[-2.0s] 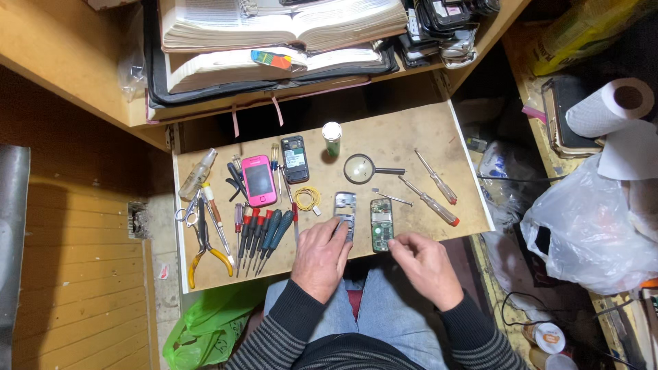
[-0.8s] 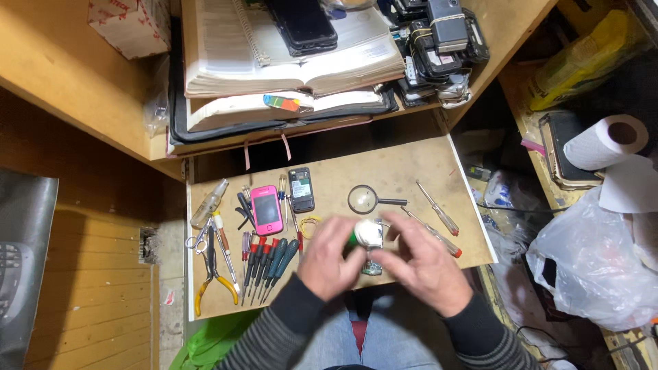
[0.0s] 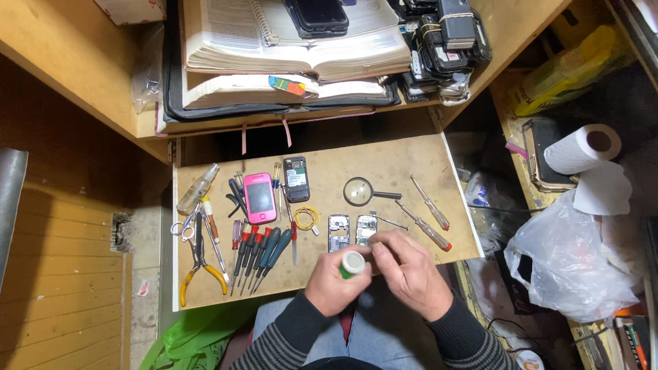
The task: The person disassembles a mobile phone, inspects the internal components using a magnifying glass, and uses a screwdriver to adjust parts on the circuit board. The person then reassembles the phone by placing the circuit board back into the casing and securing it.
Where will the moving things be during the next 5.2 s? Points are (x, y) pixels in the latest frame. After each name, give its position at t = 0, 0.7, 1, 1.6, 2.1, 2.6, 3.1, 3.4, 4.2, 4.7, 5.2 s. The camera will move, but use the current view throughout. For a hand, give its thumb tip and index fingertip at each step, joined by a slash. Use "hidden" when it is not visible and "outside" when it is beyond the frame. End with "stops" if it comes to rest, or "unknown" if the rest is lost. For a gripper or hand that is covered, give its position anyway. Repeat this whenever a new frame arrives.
green tube with white cap: (352, 265) (332, 257) (330, 251) (330, 238) (324, 245) (322, 250) (325, 235) (333, 231) (316, 253) (324, 234) (331, 231)
left hand: (369, 268)/(377, 255) (341, 261)/(354, 247) (340, 253)/(351, 237) (342, 242)/(348, 218) (336, 248)/(345, 225) (333, 250)/(343, 231) (335, 235)/(345, 213) (347, 236)/(352, 212) (330, 250)/(339, 233) (335, 239)/(341, 214) (350, 235)/(350, 221)
right hand: (377, 248)/(372, 244) (363, 200)/(367, 191) (360, 194)/(363, 194) (338, 230)/(335, 230) (379, 190)/(375, 178) (368, 187)/(372, 187) (352, 207)/(352, 206) (339, 227)/(335, 227) (361, 195)/(373, 198) (337, 222)/(339, 222) (336, 228)/(333, 228)

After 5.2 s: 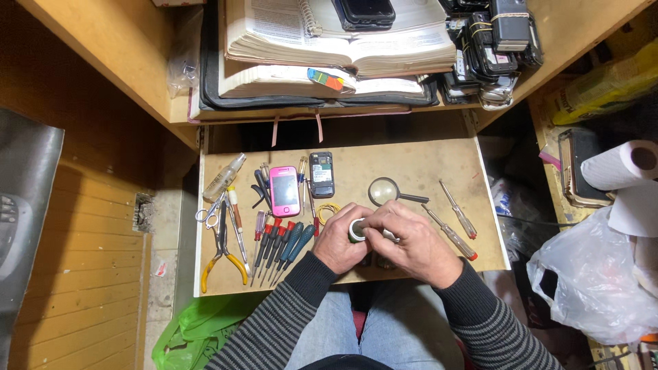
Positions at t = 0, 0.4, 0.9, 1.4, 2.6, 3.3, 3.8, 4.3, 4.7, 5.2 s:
green tube with white cap: (357, 230) (369, 228) (364, 246) (351, 246) (348, 252) (354, 252) (360, 243) (360, 242) (361, 258) (374, 259)
black magnifying glass: (387, 192) (387, 192) (387, 192) (387, 193) (397, 175) stops
left hand: (377, 237)/(378, 222) (376, 241)/(379, 225) (380, 261)/(377, 237) (370, 259)/(366, 240) (369, 266)/(364, 247) (375, 264)/(367, 248) (375, 256)/(372, 233) (377, 255)/(373, 229) (375, 260)/(373, 222) (385, 270)/(387, 237)
right hand: (367, 230)/(364, 230) (396, 209)/(394, 202) (382, 203)/(379, 195) (398, 198)/(406, 195) (410, 191)/(415, 187) (379, 195)/(380, 190) (374, 206)/(379, 204) (381, 230)/(371, 229) (375, 263)/(369, 236) (393, 267)/(386, 241)

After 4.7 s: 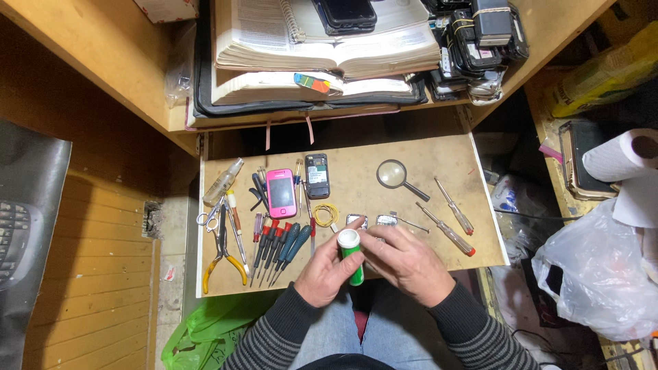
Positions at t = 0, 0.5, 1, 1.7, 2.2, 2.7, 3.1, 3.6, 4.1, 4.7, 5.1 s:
green tube with white cap: (352, 254) (362, 255) (370, 258) (368, 251) (355, 166) (356, 173) stops
black magnifying glass: (394, 175) (394, 175) (394, 175) (394, 175) (394, 175) (394, 175) (394, 175) (397, 171) (398, 172) (441, 234) (440, 252)
phone body with green circuit board: (387, 221) (387, 221) (387, 221) (387, 221) (387, 221) (387, 221) (387, 221) (387, 221) (387, 221) (430, 229) (457, 275)
left hand: (363, 255)/(363, 218) (374, 264)/(376, 233) (383, 267)/(383, 238) (377, 261)/(376, 245) (366, 176)/(356, 161) (352, 193)/(339, 175) (368, 258)/(359, 243) (374, 260)/(364, 246) (402, 265)/(367, 251) (390, 264)/(374, 236) (384, 280)/(372, 256)
right hand: (367, 259)/(359, 232) (380, 262)/(371, 236) (387, 264)/(380, 242) (383, 264)/(378, 235) (419, 229)/(422, 216) (416, 202)/(420, 188) (413, 202)/(419, 184) (412, 188)/(419, 189) (414, 186)/(421, 191) (462, 263)/(459, 256) (464, 282)/(465, 270)

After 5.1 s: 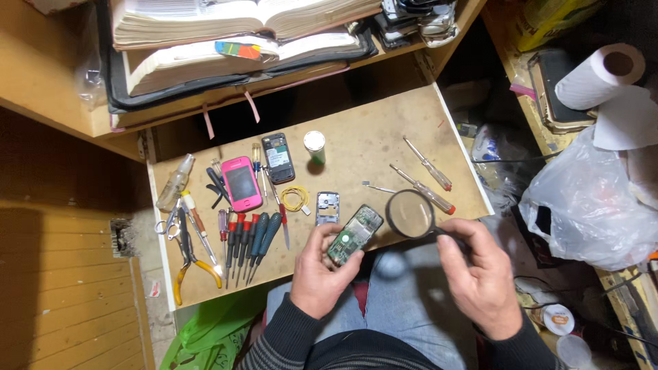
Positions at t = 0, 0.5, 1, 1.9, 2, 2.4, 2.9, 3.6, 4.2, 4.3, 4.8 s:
black magnifying glass: (412, 215) (408, 241) (366, 290) (362, 294) (363, 294) (365, 290) (368, 288) (362, 291) (349, 298) stops
phone body with green circuit board: (355, 235) (337, 260) (353, 277) (359, 280) (360, 280) (355, 277) (347, 275) stops
left hand: (362, 255)/(346, 233) (357, 276)/(350, 255) (374, 304)/(362, 273) (375, 302)/(367, 275) (376, 305)/(367, 272) (373, 306)/(363, 271) (370, 300)/(353, 278) (371, 299)/(354, 278) (373, 299)/(356, 273) (375, 300)/(357, 275) (366, 295)/(354, 271)
right hand: (443, 242)/(443, 228) (441, 271)/(441, 255) (405, 323)/(406, 300) (401, 328)/(404, 304) (402, 327)/(404, 303) (405, 325)/(407, 301) (408, 322)/(408, 299) (402, 324)/(402, 301) (388, 328)/(388, 307) (388, 329)/(387, 307) (390, 326)/(390, 302)

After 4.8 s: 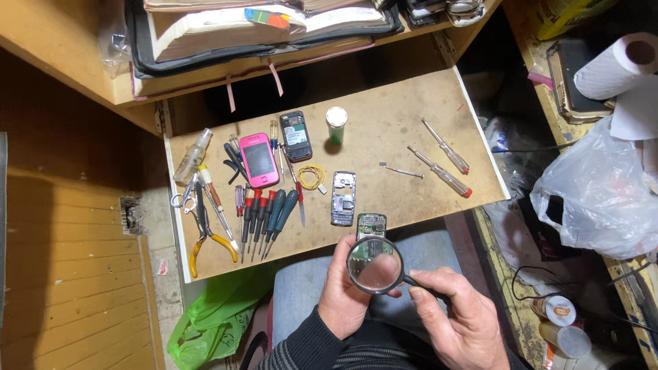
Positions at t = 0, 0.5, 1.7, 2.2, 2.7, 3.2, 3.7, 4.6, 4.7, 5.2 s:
black magnifying glass: (376, 265) (375, 272) (352, 264) (346, 275) (349, 277) (364, 268) (367, 257) (387, 126) (376, 129) (368, 132)
phone body with green circuit board: (370, 245) (361, 240) (349, 222) (345, 219) (341, 219) (342, 222) (347, 223) (354, 231) (353, 226) (346, 241)
left hand: (389, 269)/(375, 246) (342, 241)/(370, 237) (282, 235)/(356, 216) (279, 233)/(353, 217) (275, 233)/(350, 216) (275, 232)/(354, 226) (282, 237)/(363, 228) (342, 234)/(361, 219) (368, 245)/(367, 223) (360, 256)/(352, 237)
right hand: (415, 296)/(415, 274) (416, 303)/(415, 281) (391, 290)/(389, 272) (386, 298)/(382, 279) (390, 299)/(385, 281) (404, 293)/(402, 275) (409, 283)/(406, 265) (408, 139)/(407, 139) (396, 137)/(395, 139) (390, 179)/(392, 165)

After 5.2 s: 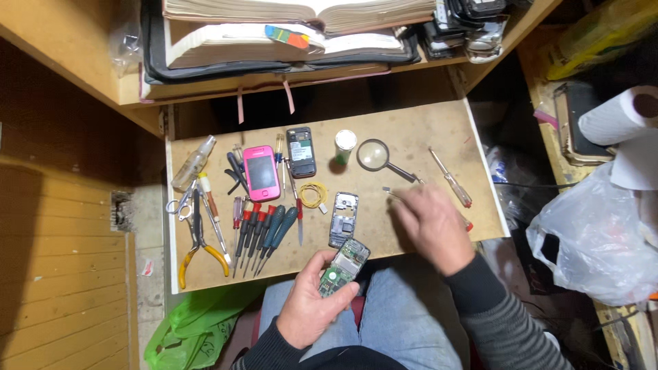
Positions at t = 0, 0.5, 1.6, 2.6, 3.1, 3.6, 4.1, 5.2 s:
phone body with green circuit board: (343, 267) (309, 278) (353, 253) (341, 246) (335, 245) (335, 254) (338, 261) (341, 258)
grey phone casing frame: (343, 218) (327, 216) (331, 205) stops
long clear screwdriver with red cap: (466, 224) (466, 224) (443, 201) (404, 252) (375, 288) (383, 287) (392, 289) (389, 278)
left hand: (356, 285)/(349, 264) (321, 294)/(314, 279) (363, 272)/(358, 241) (333, 247)/(346, 243) (331, 252)/(339, 239) (336, 254)/(345, 260) (339, 261)/(349, 268) (341, 257)/(355, 267)
right hand: (393, 207)/(395, 193) (334, 246)/(348, 212) (442, 213)/(449, 200) (420, 255)/(408, 251) (360, 284)/(354, 267) (367, 281)/(360, 280) (374, 284)/(365, 279) (376, 280)/(369, 273)

